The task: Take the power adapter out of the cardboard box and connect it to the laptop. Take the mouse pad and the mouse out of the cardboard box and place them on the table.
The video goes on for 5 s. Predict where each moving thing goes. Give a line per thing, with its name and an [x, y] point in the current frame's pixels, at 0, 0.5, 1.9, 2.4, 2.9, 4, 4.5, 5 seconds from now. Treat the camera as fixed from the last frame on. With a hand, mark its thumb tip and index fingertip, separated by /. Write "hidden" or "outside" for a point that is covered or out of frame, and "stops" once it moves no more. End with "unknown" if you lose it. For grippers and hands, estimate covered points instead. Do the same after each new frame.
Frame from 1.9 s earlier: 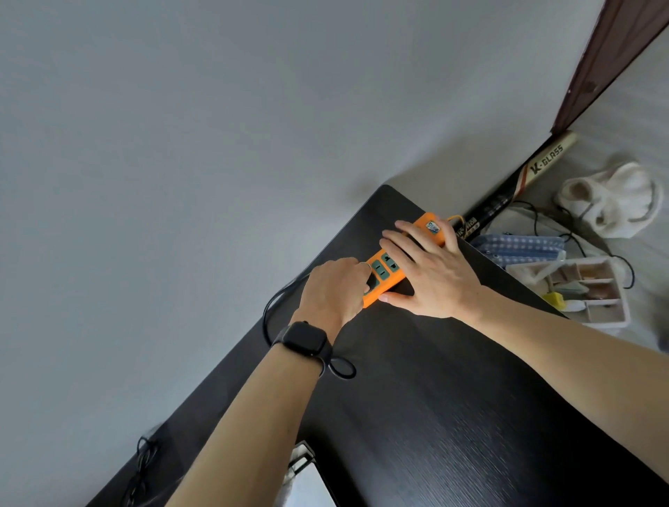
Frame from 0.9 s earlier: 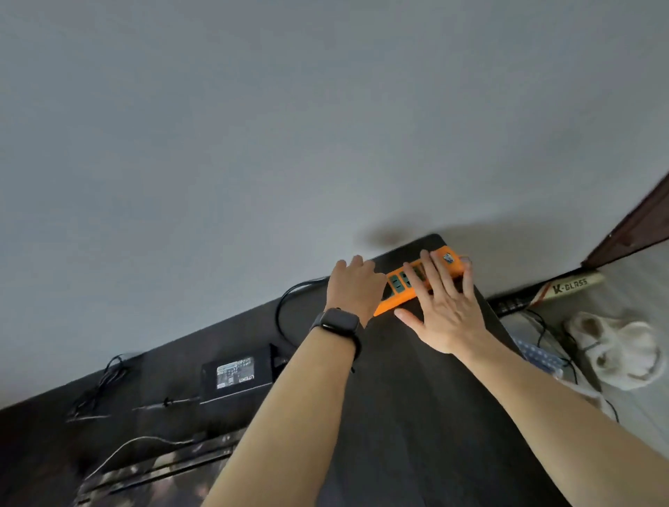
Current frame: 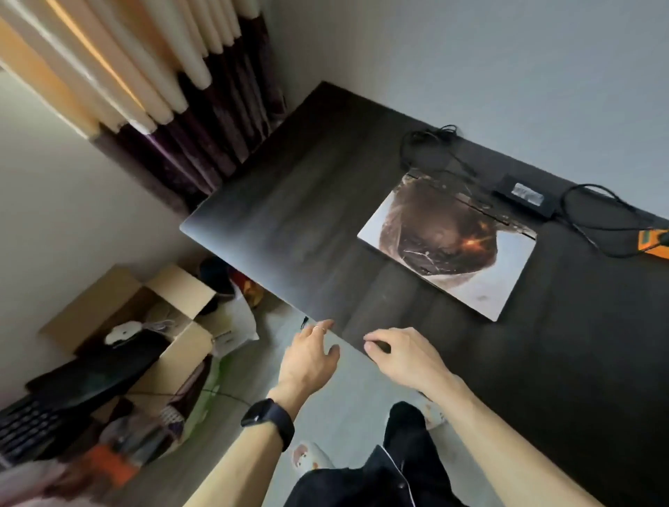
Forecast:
black mouse pad with green pattern: [99, 368] [99, 368] [94, 391] [100, 380] [78, 310] [416, 448] [569, 367] [597, 408]
white wired mouse: [123, 332] [123, 332] [109, 337] [125, 320] [151, 304] outside outside outside
left hand: [335, 344]/[329, 320] [140, 421]/[138, 403] [56, 381]/[36, 380] [55, 370]/[53, 360] [35, 322]/[27, 321] [449, 473]/[453, 471] [581, 297]/[597, 297] [583, 316]/[585, 310]
right hand: [369, 343]/[365, 337] [170, 389]/[177, 381] [87, 353]/[122, 329] [115, 322]/[126, 323] [150, 304]/[149, 306] outside outside outside

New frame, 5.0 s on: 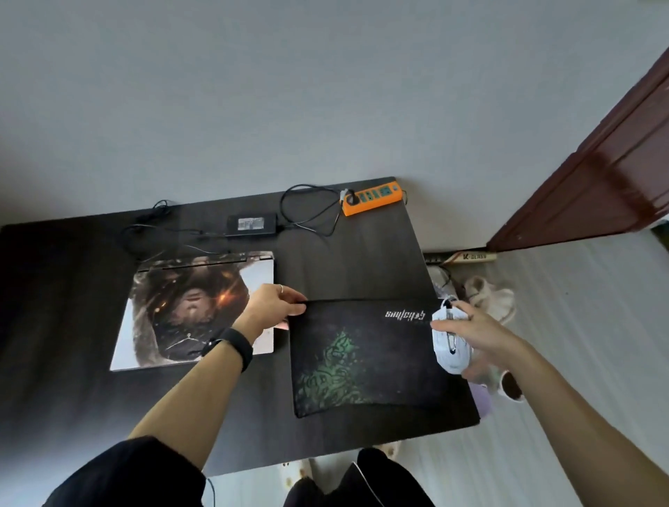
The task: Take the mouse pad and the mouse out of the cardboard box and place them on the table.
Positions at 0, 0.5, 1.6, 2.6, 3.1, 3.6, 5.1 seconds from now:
white wired mouse: [452, 340] [443, 358] [437, 372] [409, 367] [371, 362] [365, 356] [365, 356]
left hand: [301, 310]/[303, 303] [324, 379]/[302, 365] [305, 397]/[300, 399] [388, 320]/[397, 332] [340, 390]/[329, 375] [305, 378]/[307, 354] [266, 335]/[255, 311]
right hand: [429, 326]/[437, 314] [428, 342]/[435, 341] [430, 352]/[441, 353] [388, 349]/[396, 341] [365, 358]/[368, 342] [358, 321]/[364, 314] [308, 293]/[308, 298]

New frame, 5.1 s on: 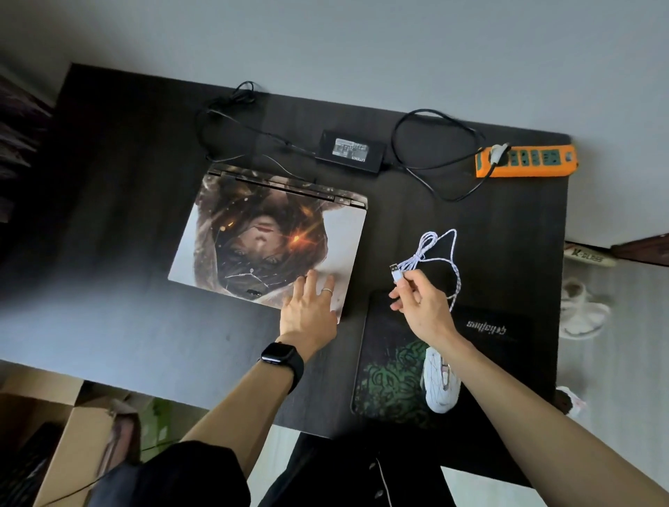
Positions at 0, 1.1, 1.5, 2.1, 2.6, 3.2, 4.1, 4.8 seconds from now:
left hand: [334, 308]/[328, 273] [337, 312]/[330, 275] [342, 300]/[330, 270] [359, 272]/[345, 232] [353, 269]/[337, 235] stops
right hand: [400, 280]/[398, 285] [394, 305]/[401, 294] [380, 279]/[384, 280] [375, 271]/[376, 272] [375, 273]/[372, 272] [372, 273]/[372, 273] [373, 270]/[374, 269] [371, 268]/[372, 267]

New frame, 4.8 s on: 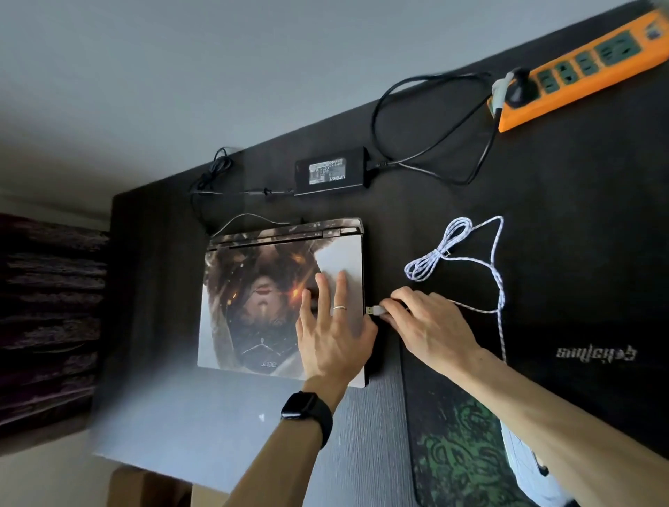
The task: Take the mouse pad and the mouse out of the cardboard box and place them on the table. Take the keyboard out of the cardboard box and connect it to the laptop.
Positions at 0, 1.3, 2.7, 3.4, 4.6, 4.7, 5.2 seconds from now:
left hand: [365, 316]/[337, 278] [376, 357]/[343, 295] [313, 408]/[301, 361] outside outside outside outside
right hand: [384, 306]/[391, 301] [383, 312]/[383, 297] [400, 434]/[400, 393] outside outside outside outside

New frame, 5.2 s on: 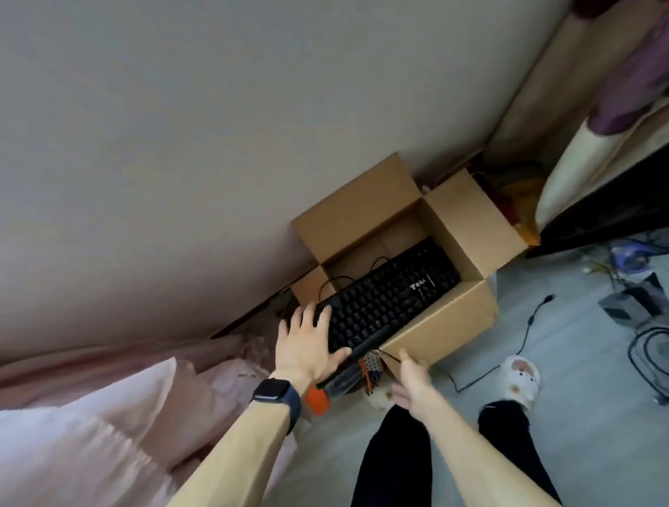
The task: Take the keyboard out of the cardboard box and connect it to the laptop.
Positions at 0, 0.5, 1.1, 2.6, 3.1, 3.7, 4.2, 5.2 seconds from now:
black wired keyboard: [376, 308] [369, 314] [373, 297] outside outside outside outside outside
left hand: [350, 344]/[327, 302] [350, 335]/[319, 306] [361, 399]/[306, 372] unknown
right hand: [401, 348]/[414, 361] [424, 364]/[436, 360] outside unknown

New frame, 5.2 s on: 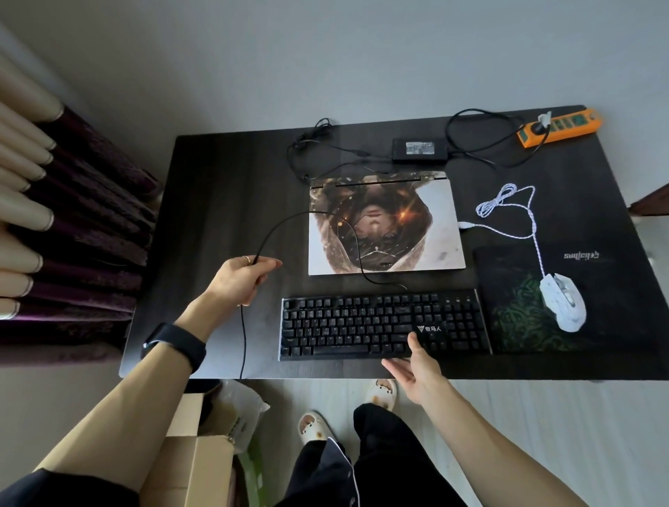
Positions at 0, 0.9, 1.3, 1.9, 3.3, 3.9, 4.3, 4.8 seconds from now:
left hand: [272, 262]/[279, 266] [262, 269]/[250, 295] [181, 230]/[187, 253] [31, 207]/[64, 221] [182, 262]/[186, 273] [178, 250]/[188, 269] [91, 205]/[97, 195] [133, 229]/[138, 222]
right hand: [405, 332]/[396, 352] [345, 234]/[339, 235] [335, 258]/[330, 256] [328, 244]/[348, 242] [291, 201]/[281, 209] [274, 189]/[269, 195] [157, 268]/[158, 269] [214, 239]/[215, 238]

